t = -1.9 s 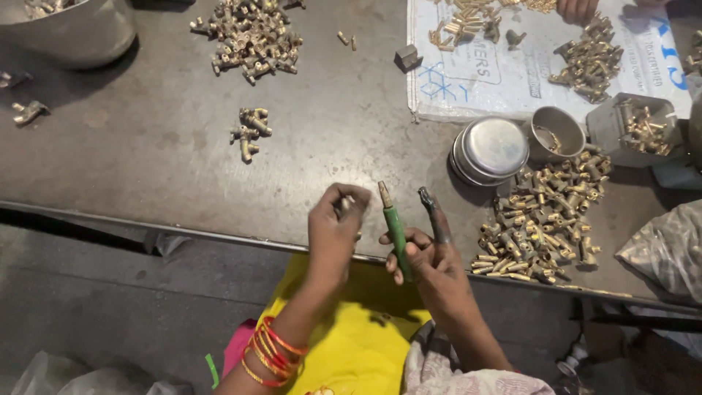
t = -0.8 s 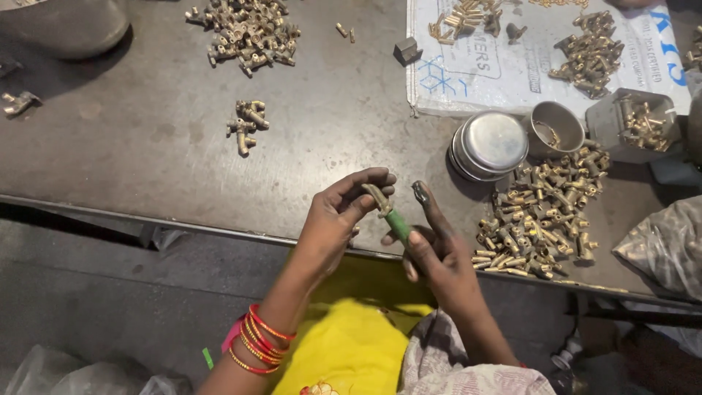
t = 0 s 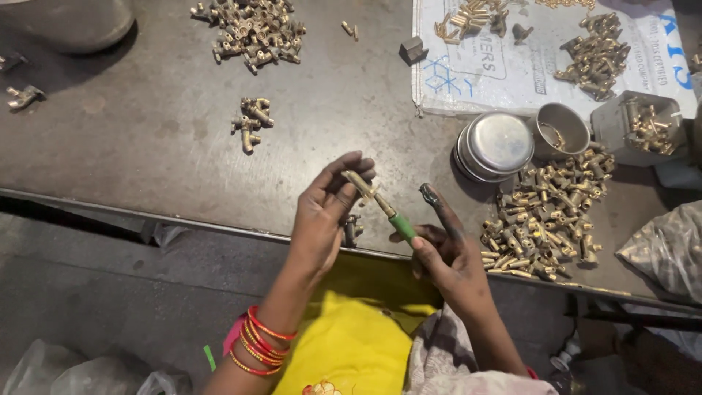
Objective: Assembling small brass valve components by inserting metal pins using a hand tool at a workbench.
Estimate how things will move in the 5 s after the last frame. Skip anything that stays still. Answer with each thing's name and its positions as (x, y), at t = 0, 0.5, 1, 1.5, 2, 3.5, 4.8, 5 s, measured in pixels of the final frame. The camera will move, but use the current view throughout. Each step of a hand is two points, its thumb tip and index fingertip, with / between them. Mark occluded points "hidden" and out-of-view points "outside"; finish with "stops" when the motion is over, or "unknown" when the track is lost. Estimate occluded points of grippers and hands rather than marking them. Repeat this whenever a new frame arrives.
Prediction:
green-handled hand tool: (403, 227) (397, 229) (470, 192) (406, 216) (384, 216) (389, 264) (393, 270) (388, 242)
brass valve body: (359, 185) (376, 203) (476, 79) hidden hidden hidden hidden hidden
brass valve body: (259, 113) (259, 113) (259, 113) (283, 134) (353, 194) (377, 228) (372, 214) (371, 212)
left hand: (353, 184)/(355, 155) (370, 198)/(377, 182) (277, 140)/(260, 113) (283, 119)/(279, 111) (352, 200)/(363, 185) (385, 226)/(392, 220) (400, 229)/(408, 227) (388, 210)/(387, 206)
right hand: (416, 241)/(429, 189) (404, 240)/(421, 185) (476, 187)/(498, 149) (412, 229)/(428, 184) (394, 224)/(408, 170) (403, 254)/(395, 206) (404, 229)/(431, 173) (407, 249)/(410, 206)

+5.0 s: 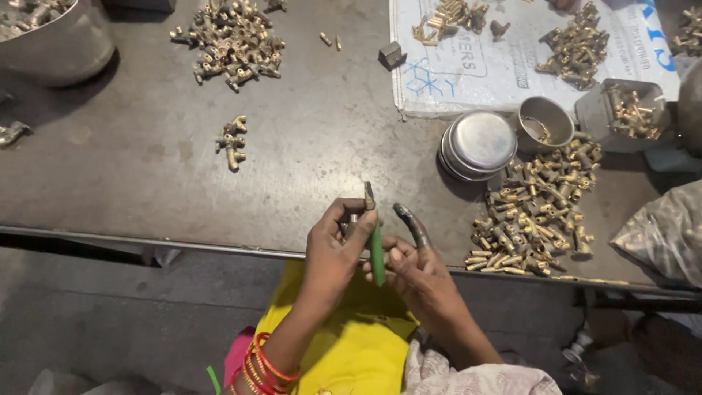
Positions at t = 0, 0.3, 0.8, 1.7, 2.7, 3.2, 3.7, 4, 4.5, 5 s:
green-handled hand tool: (376, 248) (378, 244) (384, 231) (406, 225) (421, 215) (402, 202) (379, 215) (388, 223) (391, 210) (382, 236)
brass valve body: (350, 223) (331, 210) (359, 206) (374, 182) hidden hidden hidden hidden hidden hidden
brass valve body: (233, 156) (233, 156) (233, 156) (233, 156) (233, 156) (287, 166) (324, 179) (354, 190) (326, 184) hidden
left hand: (374, 216)/(373, 212) (331, 183)/(344, 185) (348, 190)/(354, 183) (358, 176)/(359, 153) (322, 189)/(318, 164) (281, 164)/(280, 155) (338, 205)/(360, 186) (355, 206)/(350, 170) (326, 191)/(334, 170) (378, 195)/(384, 194)
right hand: (395, 254)/(398, 210) (390, 258)/(409, 207) (397, 246)/(418, 192) (427, 224)/(397, 204) (432, 227)/(426, 188) (415, 214)/(427, 172) (390, 213)/(395, 168) (396, 220)/(387, 184) (403, 216)/(424, 166) (386, 228)/(408, 167)

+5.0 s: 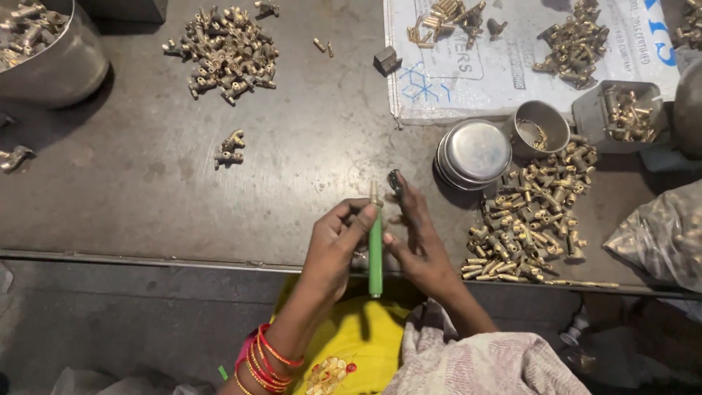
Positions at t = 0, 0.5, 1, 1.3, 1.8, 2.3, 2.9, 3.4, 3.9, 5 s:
green-handled hand tool: (375, 250) (388, 266) (381, 271) (380, 278) (378, 240) (369, 240) (394, 215) (394, 241) (399, 229) (384, 223)
brass valve body: hidden hidden hidden hidden (351, 219) (338, 202) (365, 193) (310, 166) (369, 208) (507, 28)
brass valve body: (233, 142) (233, 142) (233, 142) (233, 142) (233, 142) (233, 142) (233, 142) (233, 142) (233, 142) (343, 182)
left hand: (370, 209)/(376, 205) (391, 220)/(396, 225) (388, 222)/(396, 225) (394, 226)/(397, 230) (381, 209)/(371, 207) (318, 175)/(342, 174) (358, 190)/(366, 168) (312, 174)/(309, 150) (366, 210)/(370, 190) (333, 185)/(334, 170)
right hand: (380, 240)/(401, 176) (395, 220)/(408, 158) (376, 222)/(409, 159) (376, 205)/(367, 175) (394, 237)/(396, 196) (378, 257)/(392, 197) (398, 228)/(416, 173) (407, 235)/(384, 248) (399, 241)/(412, 190) (393, 236)/(407, 187)

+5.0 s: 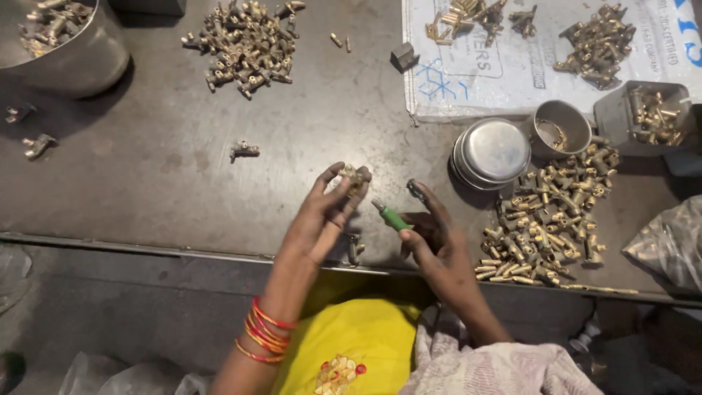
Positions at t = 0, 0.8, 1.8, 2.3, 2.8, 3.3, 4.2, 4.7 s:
green-handled hand tool: (395, 221) (400, 235) (399, 288) (396, 291) (391, 243) (384, 240) (404, 242) (406, 245)
brass valve body: (354, 178) (347, 192) hidden hidden (373, 224) (359, 206) (383, 208) (334, 179)
left hand: (344, 181)/(345, 166) (353, 193)/(351, 169) (409, 239)/(413, 243) (409, 240)/(417, 244) (390, 210)/(387, 207) (337, 173)/(363, 171) (371, 202)/(379, 182) (328, 176)/(328, 153)
right hand: (404, 234)/(419, 185) (406, 232)/(411, 189) (392, 237)/(427, 172) (387, 239)/(399, 188) (410, 242)/(415, 199) (395, 254)/(415, 196) (414, 236)/(413, 191) (418, 240)/(420, 190)

